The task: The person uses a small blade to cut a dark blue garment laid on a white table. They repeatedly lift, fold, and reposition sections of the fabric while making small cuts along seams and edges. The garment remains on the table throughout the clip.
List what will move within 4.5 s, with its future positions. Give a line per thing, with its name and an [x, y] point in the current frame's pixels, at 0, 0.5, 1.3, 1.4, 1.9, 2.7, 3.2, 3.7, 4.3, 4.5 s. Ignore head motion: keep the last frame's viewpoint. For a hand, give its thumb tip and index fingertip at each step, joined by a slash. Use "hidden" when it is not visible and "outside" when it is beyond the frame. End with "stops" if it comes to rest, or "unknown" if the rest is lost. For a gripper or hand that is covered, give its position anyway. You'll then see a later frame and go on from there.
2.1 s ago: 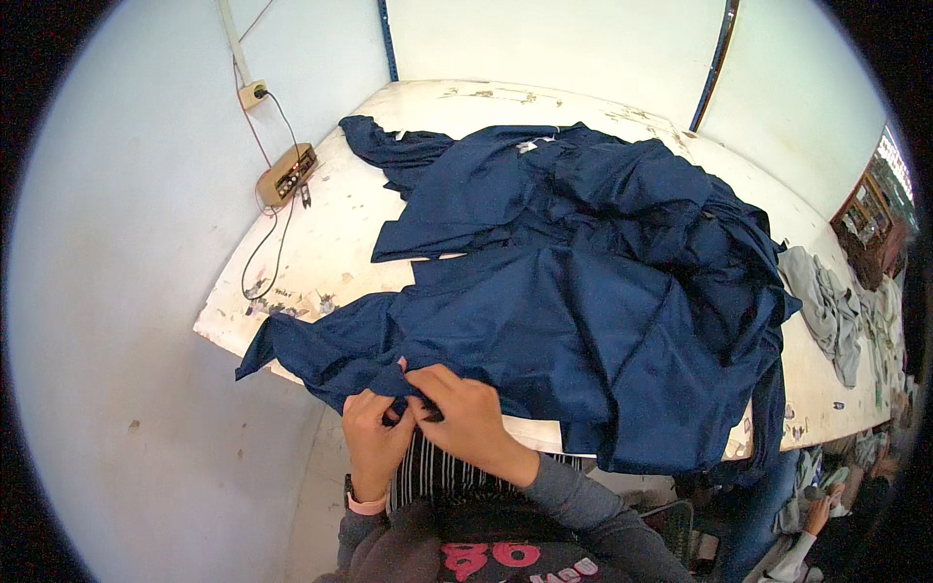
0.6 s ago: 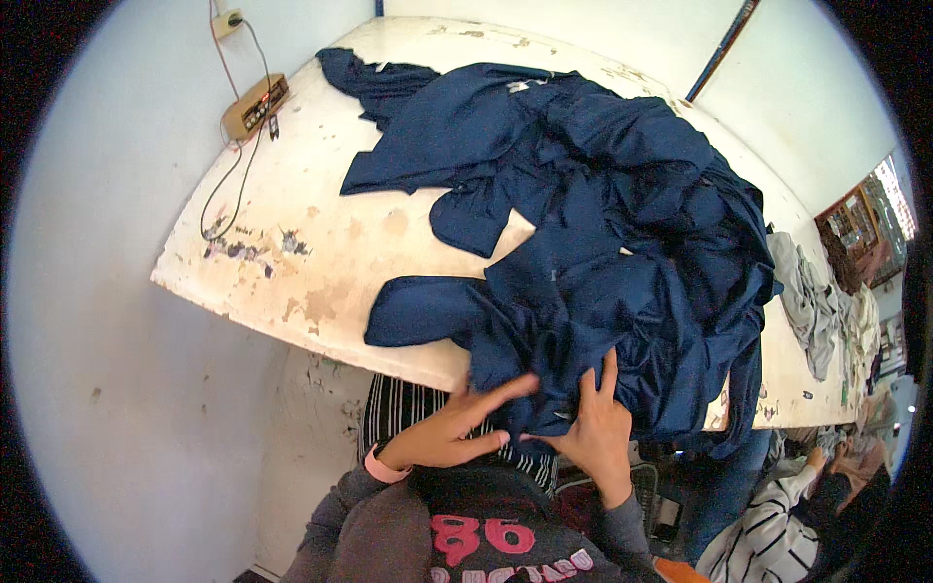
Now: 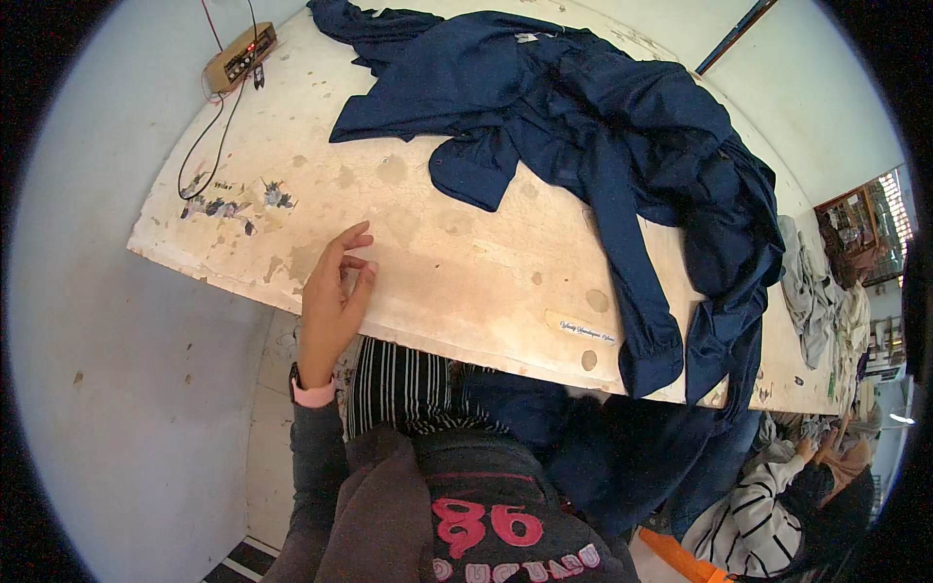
navy garment with white flowers: [445, 73] [445, 73] [445, 73] [445, 73] [445, 73] [445, 73] [445, 73] [353, 101] [405, 96] [455, 150]
black thread snips: hidden hidden hidden hidden hidden hidden hidden hidden [548, 224] [592, 215]
left hand: [373, 272]/[369, 232] [373, 271]/[373, 249] [364, 271]/[366, 256] [362, 271]/[364, 257] [356, 273]/[356, 261] [367, 259]/[365, 242] [447, 67]/[446, 54] [75, 248]/[82, 217] [368, 214]/[375, 186] [486, 358]/[485, 334]
right hand: [566, 483]/[581, 472] [612, 431]/[624, 423] [718, 324]/[727, 321] [726, 306]/[734, 304] [725, 250]/[732, 248] [661, 316]/[668, 310] [584, 406]/[584, 399] [629, 436]/[614, 420] [540, 215]/[540, 196] [566, 203]/[582, 173]

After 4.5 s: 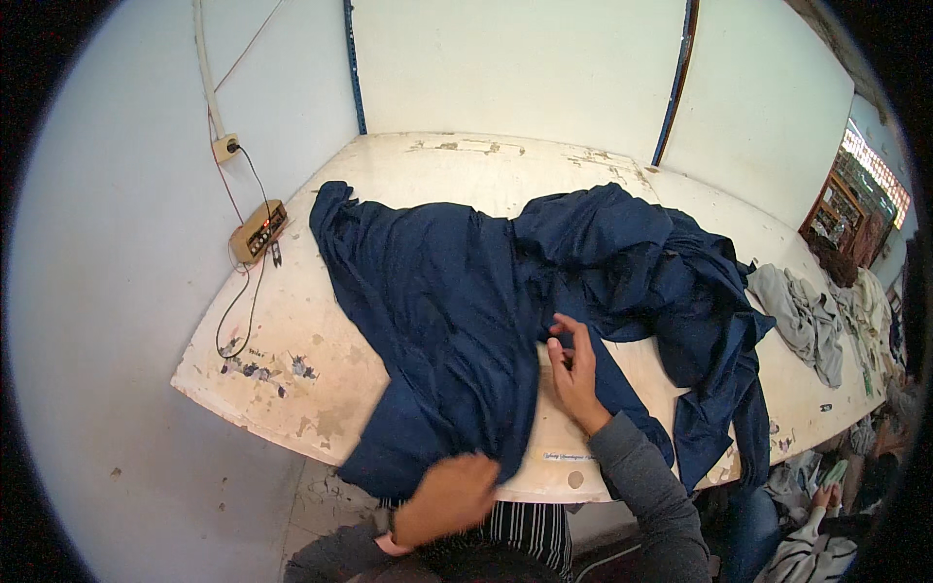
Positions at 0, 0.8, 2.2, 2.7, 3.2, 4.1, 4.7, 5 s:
navy garment with white flowers: [445, 321] [483, 327] [505, 291] [554, 319] [474, 328] [446, 366] [451, 357] [452, 358]
black thread snips: [566, 354] hidden hidden hidden hidden [623, 488] [491, 463] [497, 475]
left hand: [490, 490]/[486, 471] [405, 380]/[407, 351] [403, 379]/[381, 338] [359, 318]/[353, 299] [216, 274]/[211, 267] [311, 446]/[324, 437] [458, 473]/[453, 459] [451, 463]/[442, 458]
right hand: [541, 350]/[551, 320] [663, 306]/[670, 299] [725, 408]/[731, 399] [889, 354]/[896, 342] [834, 230]/[841, 215] [613, 470]/[586, 465] [482, 475]/[483, 447] [483, 473]/[494, 465]

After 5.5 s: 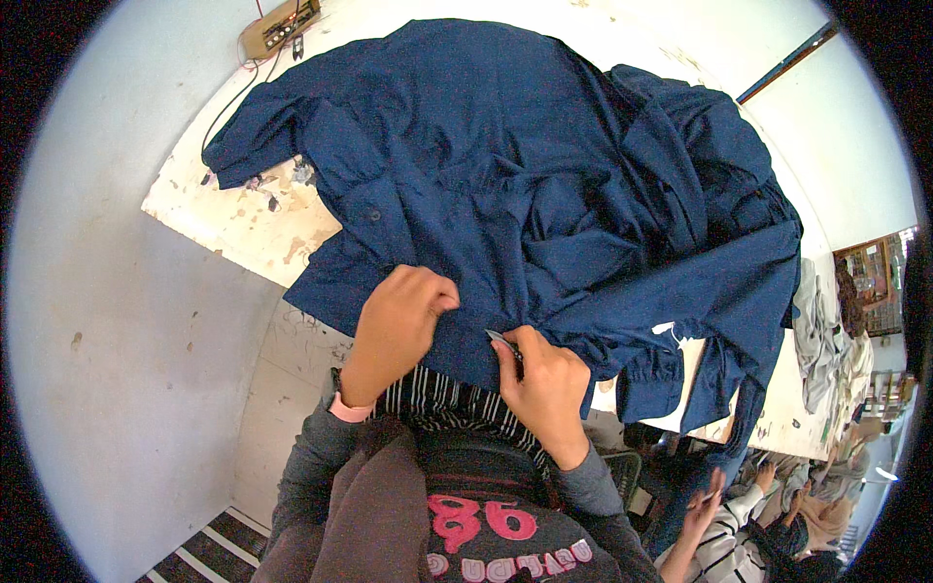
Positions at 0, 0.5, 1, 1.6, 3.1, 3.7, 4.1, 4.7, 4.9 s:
navy garment with white flowers: [493, 189] [490, 184] [486, 185] [489, 188] [490, 204] [494, 202] [501, 204] [502, 216] [505, 211]
black thread snips: [506, 344] [453, 317] [468, 321] [451, 323] [433, 332] [368, 311] [437, 338] [551, 380] [535, 370]
left hand: [452, 297]/[443, 298] [419, 275]/[423, 277] [421, 315]/[414, 307] [391, 282]/[390, 283] [349, 340]/[347, 343] [335, 341]/[327, 337] [352, 345]/[346, 328] [459, 382]/[449, 351] [456, 391]/[447, 357]
right hand: [498, 343]/[514, 345] [444, 322]/[460, 315] [450, 319]/[467, 313] [439, 319]/[455, 313] [422, 336]/[427, 313] [371, 323]/[375, 308] [492, 324]/[498, 299] [518, 385]/[533, 358] [494, 363]/[506, 339]

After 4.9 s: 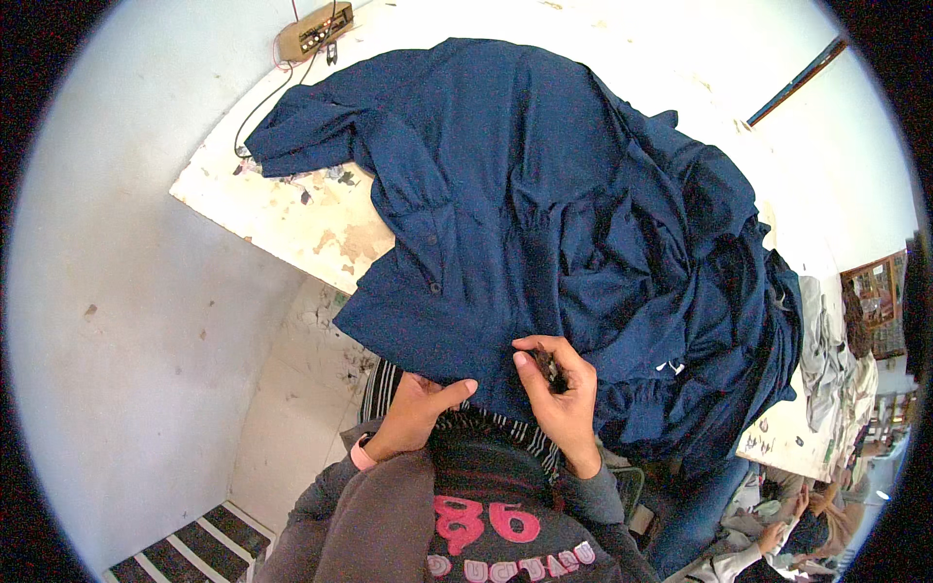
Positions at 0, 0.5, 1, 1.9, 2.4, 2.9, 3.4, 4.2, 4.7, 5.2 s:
navy garment with white flowers: [525, 219] [533, 212] [530, 217] [528, 193] [521, 215] [512, 215] [495, 193] [506, 170] outside [648, 194]
pile of navy garments: [717, 204] [717, 204] [717, 204] [717, 204] [717, 204] [736, 268] [698, 165] [429, 74] stops
black thread snips: [548, 367] [523, 343] [497, 310] [456, 241] [484, 320] hidden hidden [610, 336] hidden [699, 401]
left hand: [471, 387]/[464, 355] [432, 339]/[428, 290] [434, 355]/[435, 304] [440, 367]/[436, 325] [436, 369]/[435, 320] [394, 363]/[387, 314] [419, 371]/[413, 342] [371, 305]/[385, 285] unknown
right hand: [510, 359]/[522, 337] [495, 344]/[513, 315] [475, 307]/[486, 289] [462, 254]/[469, 239] [468, 321]/[475, 303] [742, 347]/[779, 363] [686, 175]/[722, 185] [602, 339]/[600, 324] unknown

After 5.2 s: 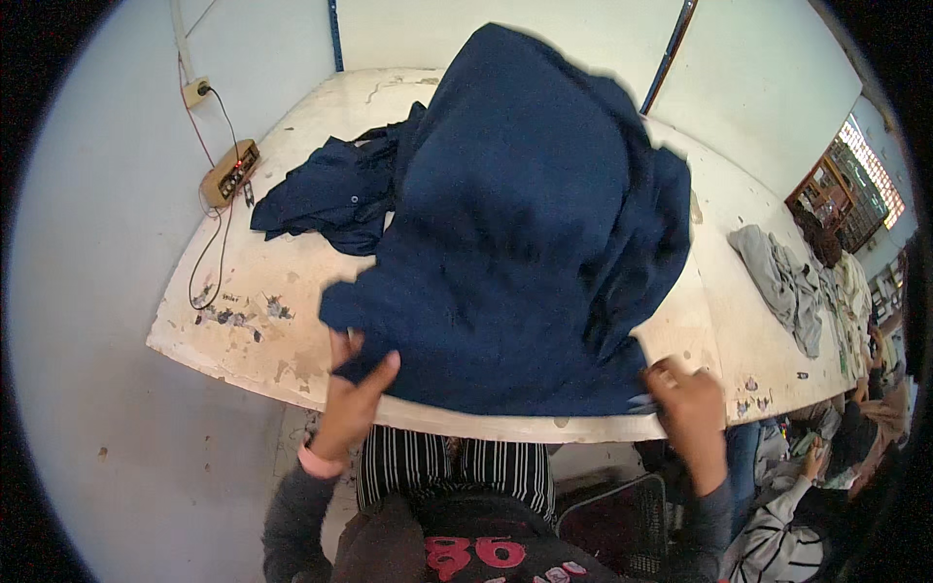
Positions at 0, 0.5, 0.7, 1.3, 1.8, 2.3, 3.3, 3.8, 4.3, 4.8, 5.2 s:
navy garment with white flowers: [518, 248] [500, 303] [495, 301] [494, 298] [499, 297] [496, 287] [496, 291] [489, 312] [500, 289] [497, 299] [489, 289]
black thread snips: [646, 401] [622, 447] [568, 427] [501, 421] [440, 415] [457, 387] [430, 421] [402, 441] [454, 454] [484, 496] [510, 460]
left hand: [390, 360]/[358, 310] [377, 431]/[373, 398] [390, 441]/[392, 419] [393, 422]/[377, 395] [401, 424]/[396, 404] [401, 426]/[388, 399] [327, 435]/[339, 414] [301, 473]/[305, 437] [263, 451]/[275, 409] [412, 449]/[409, 401] [408, 437]/[397, 418]
right hand: [657, 396]/[646, 380] [587, 481]/[588, 438] [535, 434]/[543, 417] [477, 429]/[491, 409] [427, 422]/[437, 407] [435, 390]/[449, 374] [422, 434]/[420, 408] [413, 452]/[401, 426] [436, 434]/[420, 420] [471, 478]/[446, 463] [476, 439]/[479, 431]

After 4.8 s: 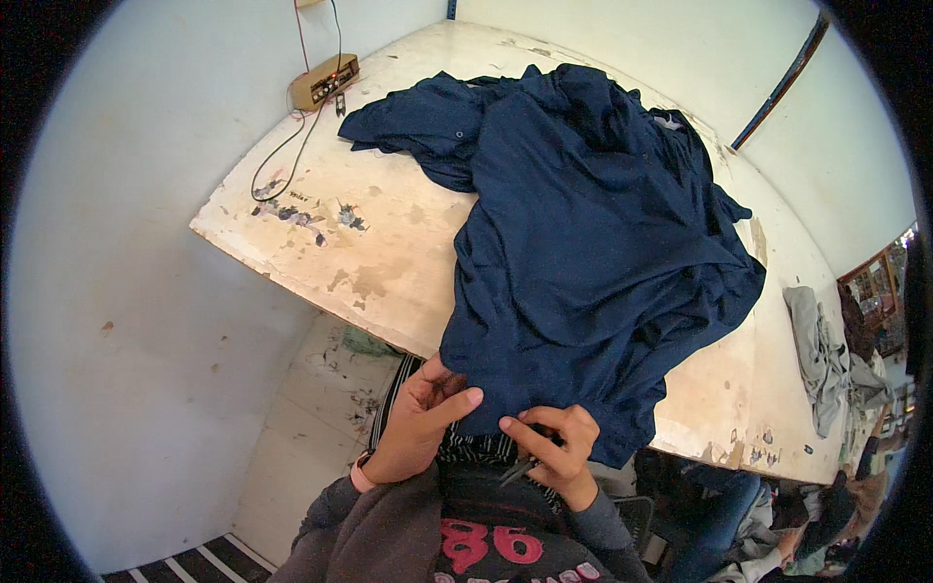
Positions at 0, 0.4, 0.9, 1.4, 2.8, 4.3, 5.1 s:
navy garment with white flowers: [590, 270] [583, 258] [598, 254] [600, 255] [598, 248] [583, 217] [578, 230]
black thread snips: [525, 463] [562, 432] [627, 358] [572, 366] [526, 373] [493, 342] [571, 358]
left hand: [471, 394]/[478, 344] [467, 381]/[460, 359] [505, 361]/[507, 357] [502, 345]/[508, 355] [495, 347]/[500, 349] [427, 304]/[422, 308] [455, 323]/[441, 288]
right hand: [514, 442]/[500, 419] [533, 403]/[541, 394] [587, 343]/[591, 342] [543, 366]/[560, 350] [517, 375]/[529, 363] [490, 355]/[497, 331] [541, 348]/[565, 332]

